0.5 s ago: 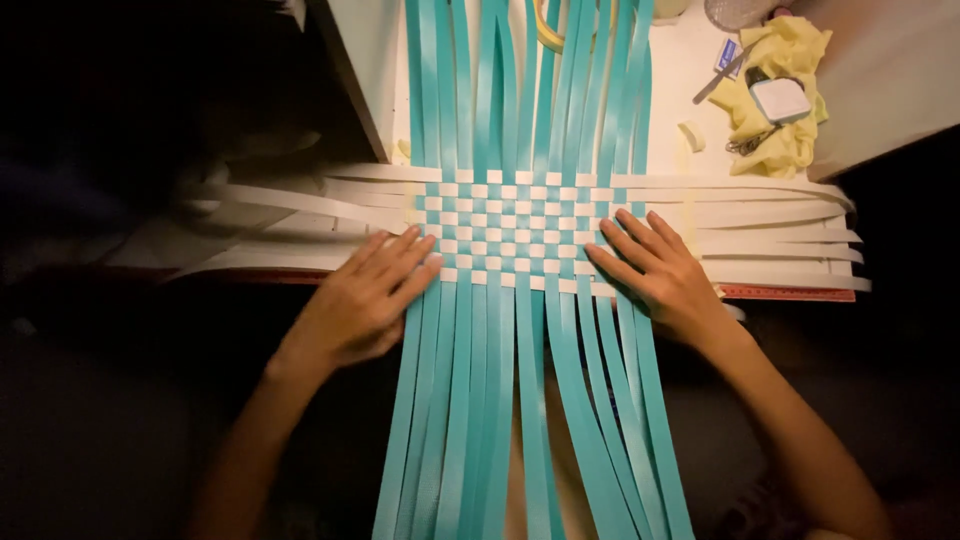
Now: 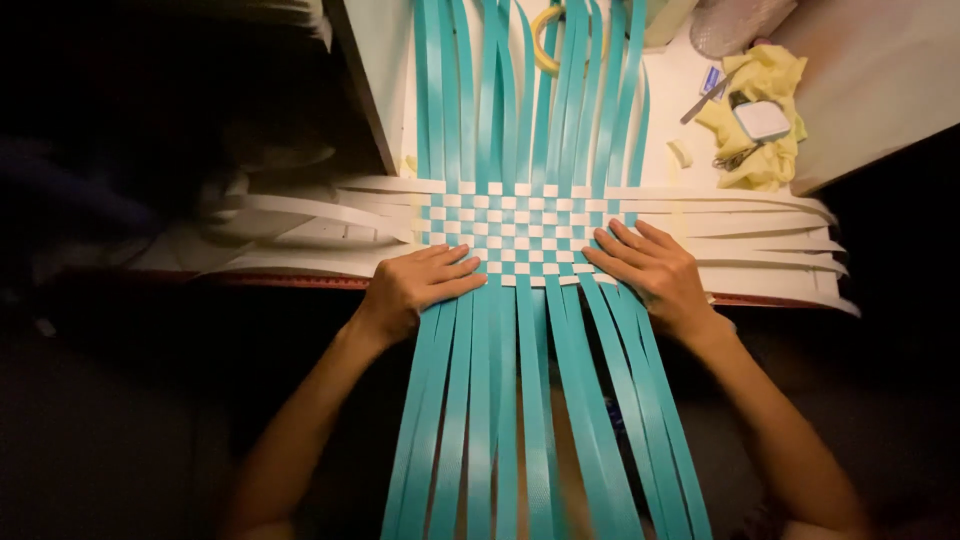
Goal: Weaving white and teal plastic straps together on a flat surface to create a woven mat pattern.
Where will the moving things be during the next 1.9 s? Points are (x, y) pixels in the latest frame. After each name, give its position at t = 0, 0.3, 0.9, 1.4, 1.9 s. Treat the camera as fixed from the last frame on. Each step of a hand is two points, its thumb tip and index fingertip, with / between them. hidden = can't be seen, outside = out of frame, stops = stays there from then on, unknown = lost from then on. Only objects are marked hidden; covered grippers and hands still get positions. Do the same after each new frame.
left hand: (463, 286)/(482, 281) (457, 282)/(478, 268) (458, 288)/(494, 289) (468, 309)/(493, 309) (465, 311)/(495, 303)
right hand: (605, 270)/(584, 251) (605, 269)/(583, 252) (605, 282)/(579, 259) (592, 300)/(572, 284) (600, 297)/(577, 282)

